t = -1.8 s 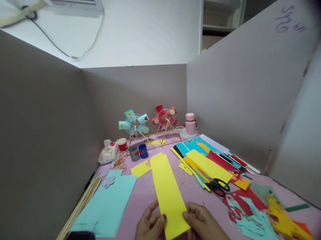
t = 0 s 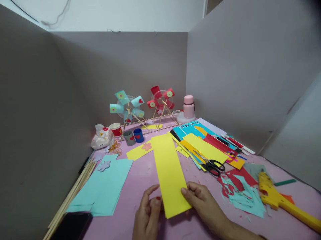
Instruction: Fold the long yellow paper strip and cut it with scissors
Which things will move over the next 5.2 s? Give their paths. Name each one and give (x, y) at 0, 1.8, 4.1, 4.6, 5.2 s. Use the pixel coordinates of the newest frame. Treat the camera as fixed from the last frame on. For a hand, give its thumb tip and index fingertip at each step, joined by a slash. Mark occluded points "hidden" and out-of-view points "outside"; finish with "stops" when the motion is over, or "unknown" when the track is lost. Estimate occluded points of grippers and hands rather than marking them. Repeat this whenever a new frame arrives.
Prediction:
long yellow paper strip: (170, 175) (169, 172) (160, 193) (158, 200) (175, 179)
left hand: (163, 196)/(157, 187) (168, 201)/(163, 200) (150, 191)/(154, 204) (152, 193)/(154, 203) (176, 206)/(171, 217)

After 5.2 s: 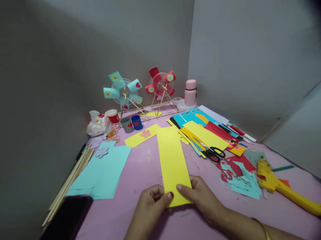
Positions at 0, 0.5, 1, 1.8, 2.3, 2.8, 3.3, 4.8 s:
long yellow paper strip: (174, 165) (173, 166) (169, 171) (148, 177) (155, 180) (159, 185) (168, 187) (139, 177)
left hand: (174, 191)/(170, 200) (172, 189)/(167, 203) (165, 184)/(169, 190) (144, 177)/(147, 189) (146, 181)/(148, 193) (151, 182)/(152, 195) (160, 184)/(160, 194) (133, 177)/(136, 186)
right hand: (175, 187)/(168, 188) (176, 187)/(167, 189) (175, 193)/(165, 193) (163, 210)/(164, 222) (168, 212)/(165, 210) (171, 197)/(175, 216) (176, 182)/(178, 202) (169, 223)/(179, 225)

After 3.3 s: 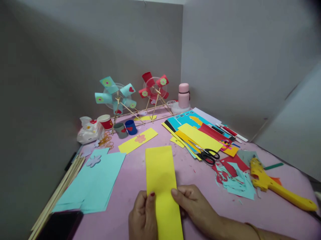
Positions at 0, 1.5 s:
long yellow paper strip: (164, 195) (132, 186)
left hand: (155, 193)/(156, 203) (126, 187)/(129, 197)
right hand: (171, 190)/(174, 210) (165, 234)/(176, 236)

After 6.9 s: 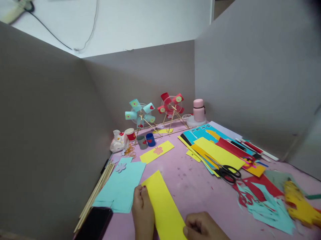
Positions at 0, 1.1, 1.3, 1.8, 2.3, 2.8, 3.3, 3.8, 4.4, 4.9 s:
long yellow paper strip: (166, 208) (183, 218) (186, 218) (186, 219) (185, 219) (188, 228) stops
left hand: (148, 187)/(150, 189) (166, 194)/(171, 193) (180, 205)/(170, 188) (180, 194)/(173, 182) (177, 184)/(173, 178) (186, 189)/(172, 176) (189, 193)/(172, 175) (180, 189)/(172, 175) (181, 191)/(176, 178) (171, 187)/(166, 172)

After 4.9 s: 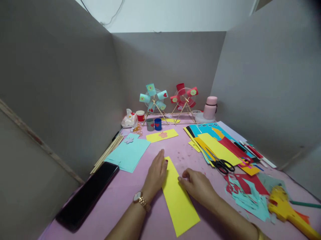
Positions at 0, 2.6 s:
long yellow paper strip: (176, 192) (181, 178)
left hand: (169, 161)/(166, 151) (175, 165)/(173, 171)
right hand: (181, 178)/(182, 179) (186, 177)/(176, 182)

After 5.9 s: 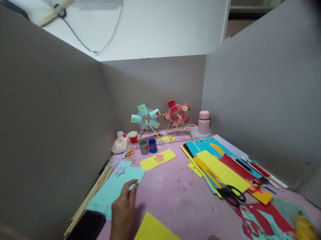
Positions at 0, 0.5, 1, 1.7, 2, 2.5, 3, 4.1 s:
long yellow paper strip: hidden hidden (182, 206) (184, 213) (185, 218) (187, 212) (189, 216) (175, 198)
black-handled scissors: (225, 188) (225, 188) (225, 188) (225, 188) (225, 188) (225, 188) (225, 188) (223, 171)

